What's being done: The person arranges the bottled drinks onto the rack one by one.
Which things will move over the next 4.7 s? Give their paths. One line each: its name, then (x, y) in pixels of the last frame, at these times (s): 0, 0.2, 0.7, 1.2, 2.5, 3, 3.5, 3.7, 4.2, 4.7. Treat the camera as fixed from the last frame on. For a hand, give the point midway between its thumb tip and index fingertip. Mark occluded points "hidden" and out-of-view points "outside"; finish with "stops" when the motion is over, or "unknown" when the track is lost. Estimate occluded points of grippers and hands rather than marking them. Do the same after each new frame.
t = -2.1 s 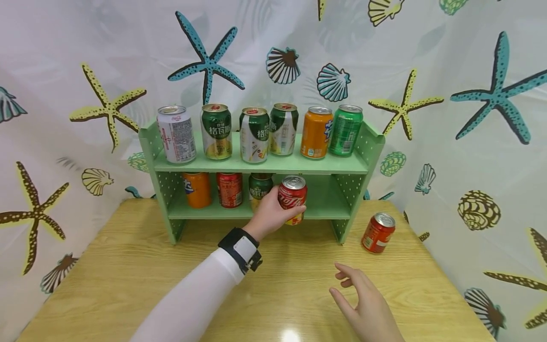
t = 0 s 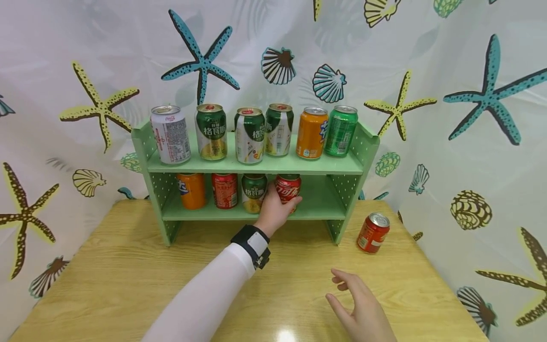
left hand: (291, 187) (292, 186) (291, 185) (295, 203) (287, 270) (278, 284) (272, 291) stops
right hand: (327, 278) (327, 277) (324, 276) (325, 274) (348, 257) (364, 246) (376, 231) (379, 225) (376, 221) (370, 222)

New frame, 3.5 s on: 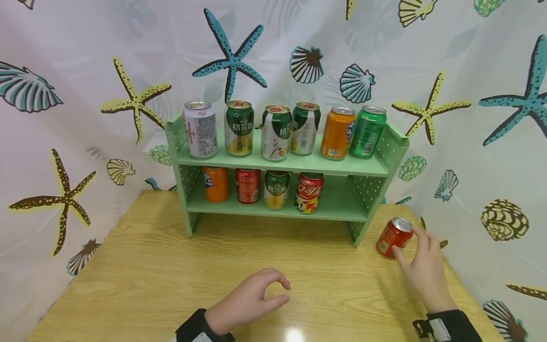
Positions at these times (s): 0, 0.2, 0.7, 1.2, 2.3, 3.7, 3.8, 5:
red Coca-Cola can: (394, 237) (394, 237) (394, 237) (394, 237) (393, 238) (390, 244) (389, 244) (340, 266)
right hand: (399, 235) (402, 230) (399, 226) (393, 226) (391, 224) (387, 230) (386, 230) (335, 250)

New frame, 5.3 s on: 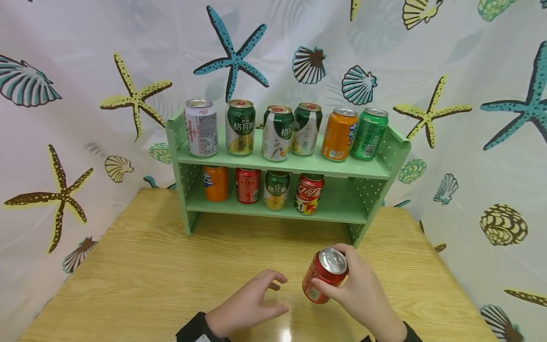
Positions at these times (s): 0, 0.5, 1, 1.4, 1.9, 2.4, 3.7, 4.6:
red Coca-Cola can: (325, 276) (305, 290) (295, 295) (292, 298) (291, 297) (291, 297) (319, 242) (334, 214)
left hand: (290, 288) (294, 291) (301, 297) (300, 298) (299, 298) (299, 297) (327, 244) (341, 214)
right hand: (321, 260) (299, 275) (287, 288) (284, 289) (285, 287) (286, 287) (332, 277) (335, 288)

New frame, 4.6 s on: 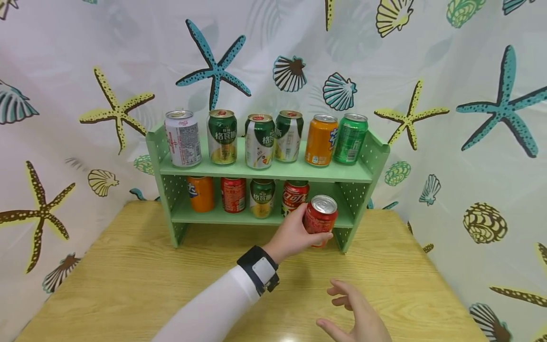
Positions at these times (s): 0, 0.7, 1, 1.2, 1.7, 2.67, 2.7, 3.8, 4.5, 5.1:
red Coca-Cola can: (320, 219) (330, 212) (330, 208) (329, 208) (330, 203) (329, 200) stops
left hand: (326, 218) (335, 213) (334, 210) (334, 210) (334, 202) (330, 197) (330, 196) (330, 193) (325, 218) (318, 245)

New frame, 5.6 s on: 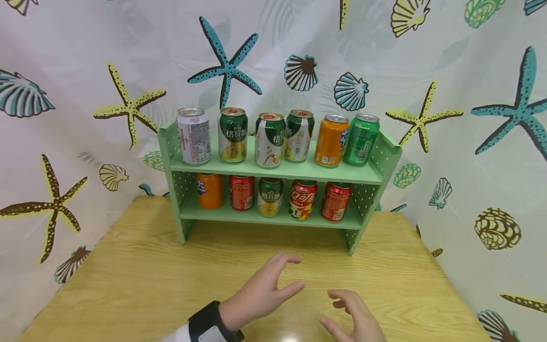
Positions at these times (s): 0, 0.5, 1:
left hand: (305, 266) (287, 289) (275, 290)

